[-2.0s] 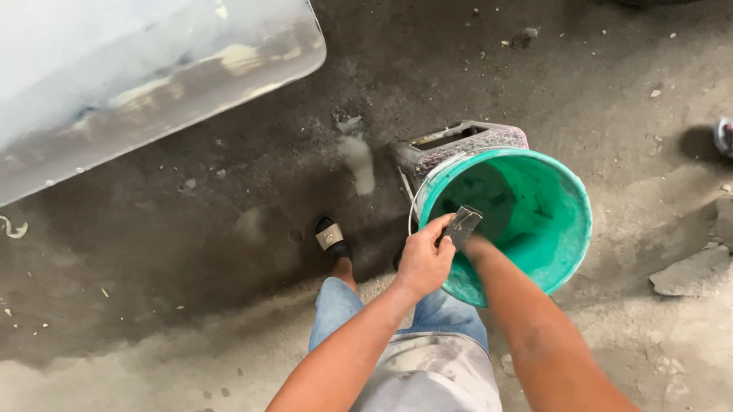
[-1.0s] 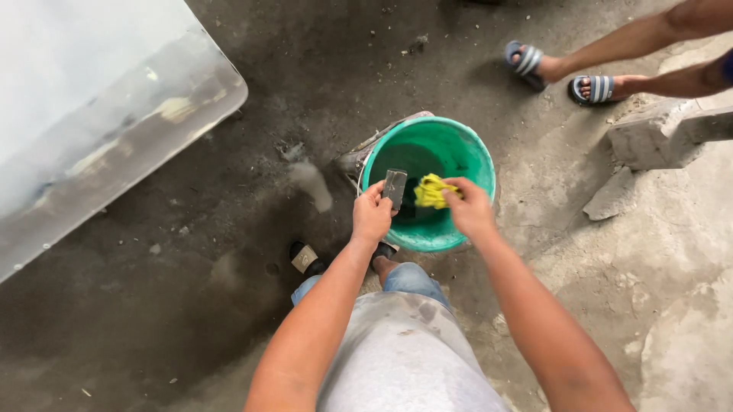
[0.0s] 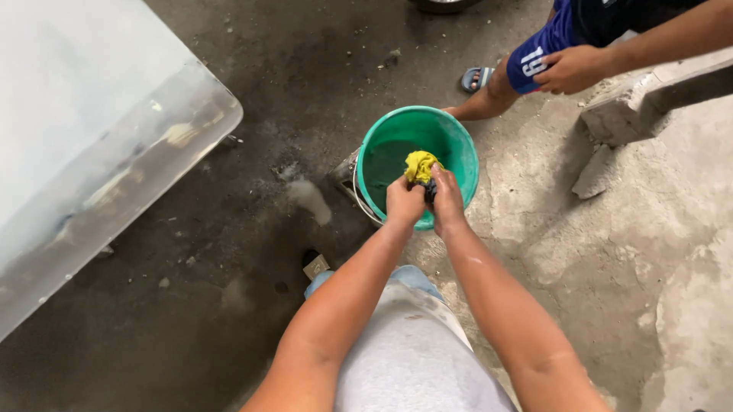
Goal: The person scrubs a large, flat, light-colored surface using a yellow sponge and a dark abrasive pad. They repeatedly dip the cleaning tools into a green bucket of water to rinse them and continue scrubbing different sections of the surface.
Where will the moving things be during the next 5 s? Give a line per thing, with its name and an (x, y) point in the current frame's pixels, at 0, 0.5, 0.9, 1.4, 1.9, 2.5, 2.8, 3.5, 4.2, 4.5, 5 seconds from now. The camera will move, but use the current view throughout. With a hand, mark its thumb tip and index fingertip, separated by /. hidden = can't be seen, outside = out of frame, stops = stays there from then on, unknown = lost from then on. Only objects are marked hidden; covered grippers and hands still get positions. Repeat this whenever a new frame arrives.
dark sanding block: (416, 187) (442, 187) (432, 191) (270, 175) (130, 181) (85, 189) (95, 193) (177, 171) (171, 198) (91, 256) (47, 300)
yellow and dark gray rag: (421, 173) (466, 183) (457, 178) (265, 143) (202, 93) (159, 144) (193, 89) (229, 129) (138, 119) (136, 111) (127, 114)
left hand: (419, 184)/(420, 176) (441, 197)/(442, 187) (429, 201)/(434, 189) (268, 188)/(267, 169) (136, 195)/(110, 174) (112, 202)/(87, 189) (147, 205)/(106, 191) (222, 202)/(165, 187) (206, 228)/(176, 205) (147, 248)/(102, 254) (87, 278)/(65, 291)
right hand: (440, 166)/(431, 165) (477, 175)/(483, 167) (460, 178)/(469, 161) (272, 145)/(272, 116) (202, 128)/(190, 91) (170, 178)/(156, 149) (190, 138)/(190, 102) (242, 166)/(227, 140) (147, 149)/(122, 118) stops

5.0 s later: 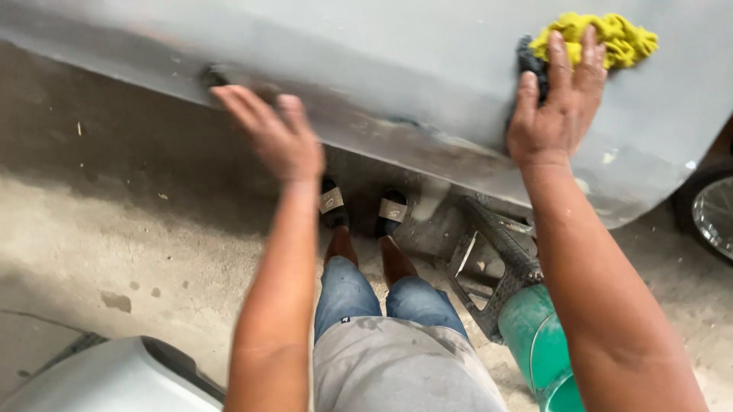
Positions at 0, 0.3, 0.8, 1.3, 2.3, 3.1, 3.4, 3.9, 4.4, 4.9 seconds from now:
dark sanding block: (220, 82) (405, 149) (313, 144) (254, 145) (127, 131) (303, 172) (136, 89) (242, 104) (320, 161) (208, 129)
yellow and dark gray rag: (584, 46) (577, 65) (345, 65) (373, 34) (345, 55) (350, 55) (356, 54) (356, 59) (353, 60) (346, 60)
left hand: (295, 105)/(238, 89) (416, 196)/(388, 157) (353, 187)/(311, 149) (310, 178)/(262, 150) (200, 133)/(154, 132) (333, 212)/(296, 169) (208, 104)/(155, 91) (275, 145)/(234, 110) (333, 205)/(305, 163) (252, 161)/(207, 134)
right hand: (529, 79)/(556, 36) (533, 93)/(556, 54) (321, 102)/(310, 74) (353, 76)/(354, 36) (336, 95)/(335, 54) (337, 92)/(340, 53) (341, 90)/(347, 52) (340, 94)/(345, 53) (339, 95)/(344, 54) (333, 93)/(339, 52)

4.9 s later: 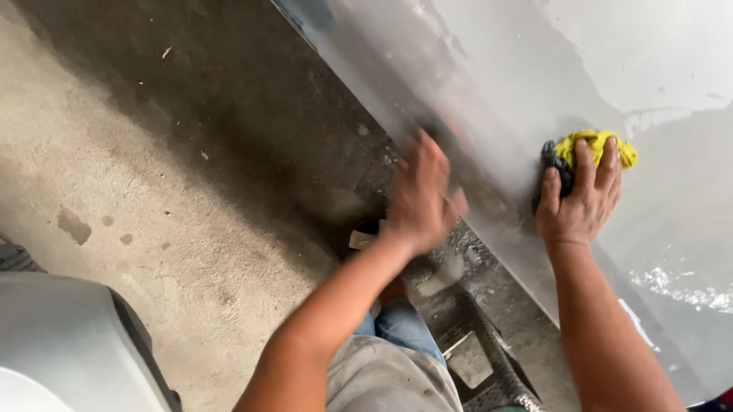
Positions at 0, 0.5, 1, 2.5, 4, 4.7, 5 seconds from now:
dark sanding block: (425, 134) hidden hidden (460, 176) (486, 185) (490, 120) (492, 91)
yellow and dark gray rag: (586, 153) (583, 144) (588, 148) (614, 164) (562, 178) (499, 84) (658, 174)
left hand: (449, 185)/(417, 135) (395, 36)/outside (415, 14)/outside (489, 221)/(455, 173) (514, 240)/(492, 194) (516, 264)/(509, 221) (507, 141)/(485, 92)
right hand: (550, 170)/(579, 141) (545, 164)/(574, 134) (550, 168)/(578, 138) (574, 179)/(604, 153) (543, 197)/(557, 179) (480, 115)/(492, 75) (616, 186)/(638, 161)

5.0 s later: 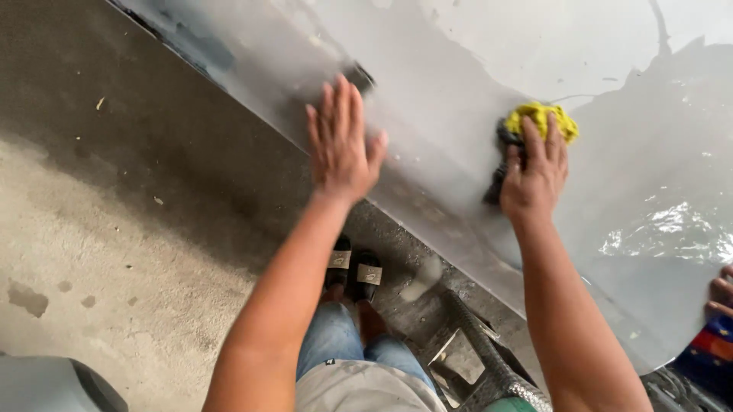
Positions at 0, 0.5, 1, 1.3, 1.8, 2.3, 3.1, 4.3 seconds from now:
dark sanding block: (356, 81) (456, 80) (430, 105) (290, 30) (308, 102) (284, 102) (207, 73) (227, 101)
yellow and dark gray rag: (536, 128) (547, 127) (534, 119) (465, 97) (371, 78) (294, 47) (292, 65) (358, 78)
left hand: (385, 127)/(352, 83) (452, 129)/(449, 79) (430, 139)/(412, 91) (332, 64)/(289, 32) (342, 132)/(306, 105) (316, 134)/(285, 110) (248, 101)/(209, 80) (283, 125)/(237, 110)
right hand: (503, 149)/(516, 119) (523, 142)/(535, 117) (510, 138)/(518, 114) (453, 117)/(452, 92) (353, 95)/(356, 77) (277, 75)/(271, 52) (297, 115)/(279, 89) (355, 118)/(344, 88)

